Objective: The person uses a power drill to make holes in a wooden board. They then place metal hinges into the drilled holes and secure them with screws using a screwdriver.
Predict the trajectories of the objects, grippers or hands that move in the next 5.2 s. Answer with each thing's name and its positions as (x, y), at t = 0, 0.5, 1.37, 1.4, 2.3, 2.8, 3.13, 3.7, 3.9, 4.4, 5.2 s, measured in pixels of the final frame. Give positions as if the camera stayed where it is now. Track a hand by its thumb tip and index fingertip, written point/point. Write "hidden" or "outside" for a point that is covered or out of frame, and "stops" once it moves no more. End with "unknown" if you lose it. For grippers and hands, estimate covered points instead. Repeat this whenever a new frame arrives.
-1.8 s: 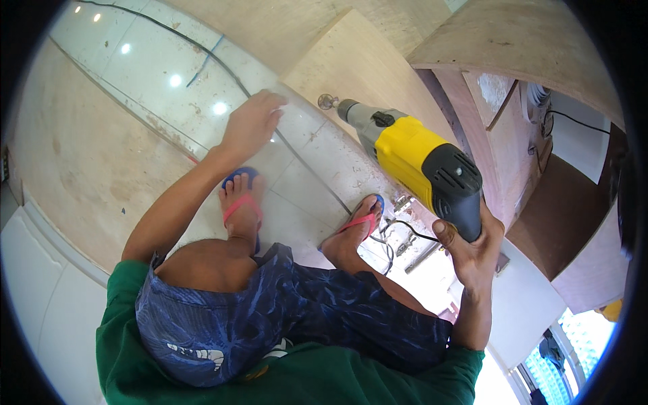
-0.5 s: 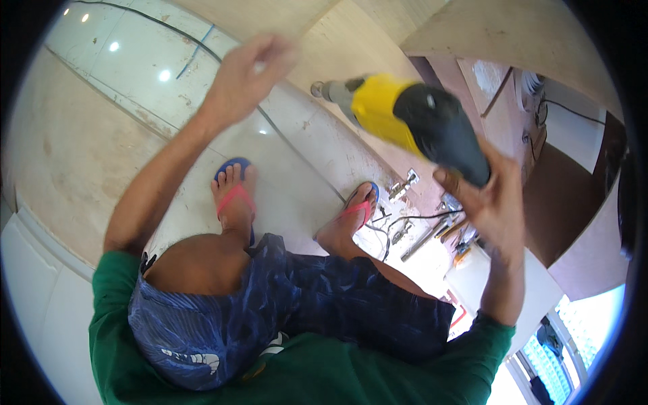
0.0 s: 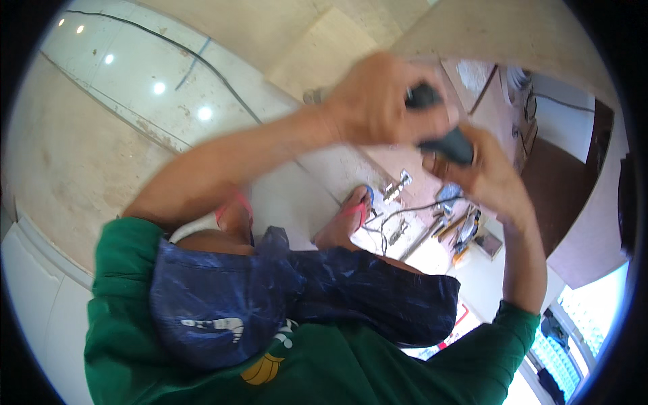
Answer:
yellow and grey power drill: (423, 106) (366, 107) (359, 114) (359, 114) (357, 102) (366, 105) (367, 117) (356, 113) (355, 103) (363, 107) (352, 95)
left hand: (446, 123)/(433, 107) (440, 150)/(423, 120) (440, 171)/(422, 132) (439, 172)/(423, 132) (439, 152)/(424, 112) (452, 151)/(434, 114) (448, 173)/(431, 135) (435, 170)/(423, 127) (441, 155)/(425, 111) (449, 152)/(428, 116) (439, 140)/(422, 102)
right hand: (425, 165)/(429, 143) (429, 188)/(428, 161) (434, 201)/(429, 173) (433, 202)/(429, 174) (433, 190)/(430, 160) (444, 187)/(439, 160) (440, 208)/(437, 178) (438, 203)/(432, 173) (440, 191)/(435, 160) (447, 188)/(441, 161) (440, 178)/(437, 150)

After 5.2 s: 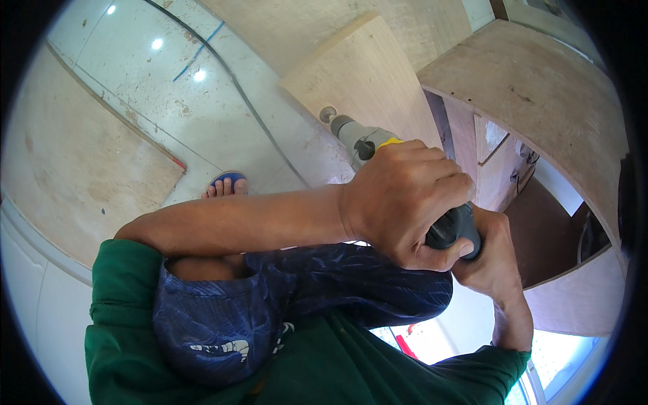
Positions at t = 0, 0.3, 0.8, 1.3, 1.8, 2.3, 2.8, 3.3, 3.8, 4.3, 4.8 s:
yellow and grey power drill: (386, 150) (390, 143) (392, 160) (380, 157) (388, 146) (393, 153) (392, 159) (385, 164) (380, 164) (382, 151) (390, 152)
left hand: (459, 247)/(456, 196) (476, 234)/(464, 186) (462, 253)/(452, 212) (452, 258)/(447, 207) (466, 237)/(463, 189) (466, 241)/(456, 201) (460, 256)/(455, 205) (446, 263)/(450, 214) (438, 265)/(447, 215) (446, 255)/(453, 203) (463, 248)/(459, 199)
right hand: (443, 254)/(449, 226) (455, 244)/(456, 218) (443, 257)/(446, 233) (433, 260)/(439, 232) (449, 248)/(451, 221) (447, 248)/(451, 225) (441, 257)/(446, 233) (429, 264)/(434, 237) (421, 268)/(428, 239) (427, 261)/(433, 233) (438, 255)/(443, 227)

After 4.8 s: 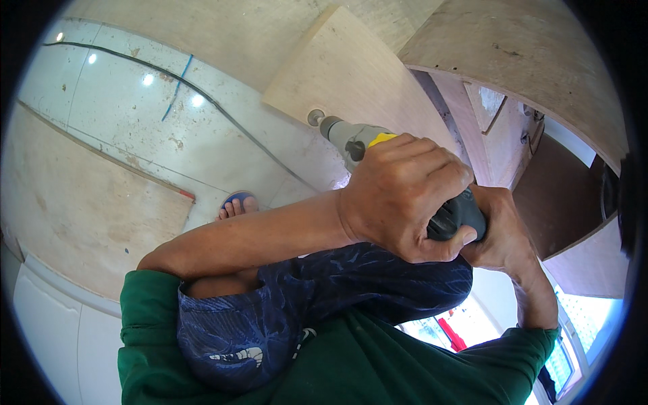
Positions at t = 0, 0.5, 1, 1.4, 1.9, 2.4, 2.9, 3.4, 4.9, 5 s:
left hand: (468, 234)/(457, 181) (462, 245)/(459, 192) (459, 249)/(455, 195) (463, 241)/(456, 185) (468, 233)/(458, 178) stops

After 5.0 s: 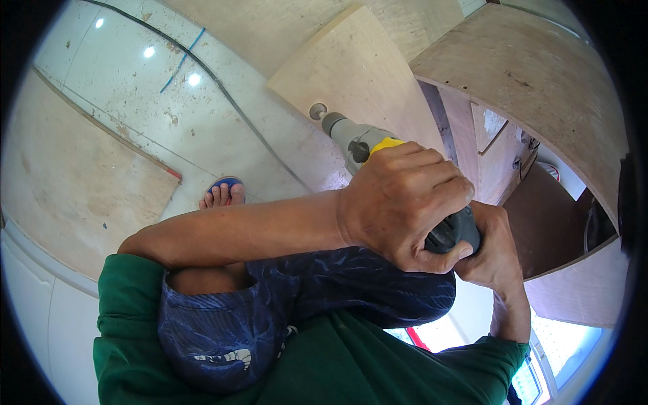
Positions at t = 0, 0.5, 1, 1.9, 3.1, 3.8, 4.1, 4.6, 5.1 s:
yellow and grey power drill: (382, 151) (376, 151) (377, 151) (381, 158) (427, 231) (429, 267) (430, 249) (423, 249) (392, 254)
left hand: (461, 250)/(457, 194) (456, 254)/(453, 195) (453, 255)/(452, 197) (453, 264)/(454, 203) (355, 202)/(371, 176) (289, 117)/(310, 111) (281, 104)/(294, 99) (283, 99)/(300, 95) (281, 93)/(298, 89)
right hand: (446, 254)/(446, 222) (442, 257)/(441, 221) (441, 259)/(441, 224) (439, 263)/(441, 231) (438, 298)/(446, 272) (417, 301)/(425, 297) (409, 274)/(425, 267) (388, 265)/(412, 258) (371, 270)/(386, 260)

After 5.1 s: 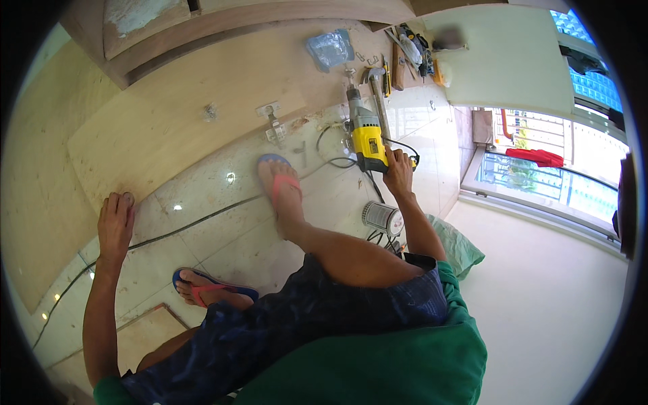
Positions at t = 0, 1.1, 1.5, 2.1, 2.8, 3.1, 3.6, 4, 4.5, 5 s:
yellow and grey power drill: (368, 140) (385, 120) (229, 189) stops
metal cabinet hinge: (348, 140) (348, 140) (350, 138) (353, 135) (341, 127) (350, 92) (183, 243) (135, 220) (137, 212) (134, 212)
left hand: (128, 209)/(126, 197) (128, 215)/(123, 208) (126, 216)/(123, 208) (128, 215)/(124, 207) (125, 217)/(122, 209) (184, 173)/(183, 163) (177, 233)/(209, 227) (143, 220)/(147, 218) (144, 205)/(148, 203) (142, 199)/(147, 203)
right hand: (388, 167)/(385, 144) (403, 144)/(405, 134) (344, 139)/(342, 121) (353, 142)/(354, 133) (356, 120)/(354, 119) (368, 99)/(364, 93) (196, 207)/(195, 212) (171, 185)/(162, 181) (142, 191)/(133, 186) (141, 181)/(134, 182)

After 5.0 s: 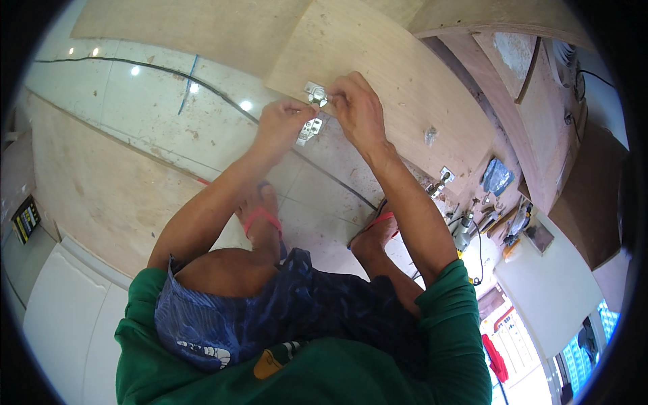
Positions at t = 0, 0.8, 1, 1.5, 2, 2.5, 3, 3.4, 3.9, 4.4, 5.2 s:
yellow and grey power drill: (461, 241) (461, 241) (461, 241) (461, 241) (461, 241) (466, 250) (458, 239) (451, 275) (404, 266) (423, 236) (443, 179)
metal cabinet hinge: (313, 112) (313, 114) (311, 112) (177, 60) (208, 48) (226, 18) (207, 17) (235, 21) stops
left hand: (319, 107)/(310, 112) (314, 102)/(310, 113) (317, 116)/(314, 117) (172, 57)/(183, 54) (211, 49)/(211, 51) (223, 25)/(215, 15) (186, 13)/outside (399, 236)/(400, 214) (421, 198)/(435, 199) (377, 204)/(397, 186) (274, 89)/(281, 51)
right hand: (336, 98)/(332, 91) (335, 97)/(331, 92) (345, 102)/(347, 84) (206, 162)/(199, 119) (237, 120)/(228, 97) (447, 253)/(461, 241) (439, 233)/(456, 225) (449, 263)/(456, 239) (408, 237)/(435, 181) (418, 302)/(456, 253) (469, 290)/(466, 242)

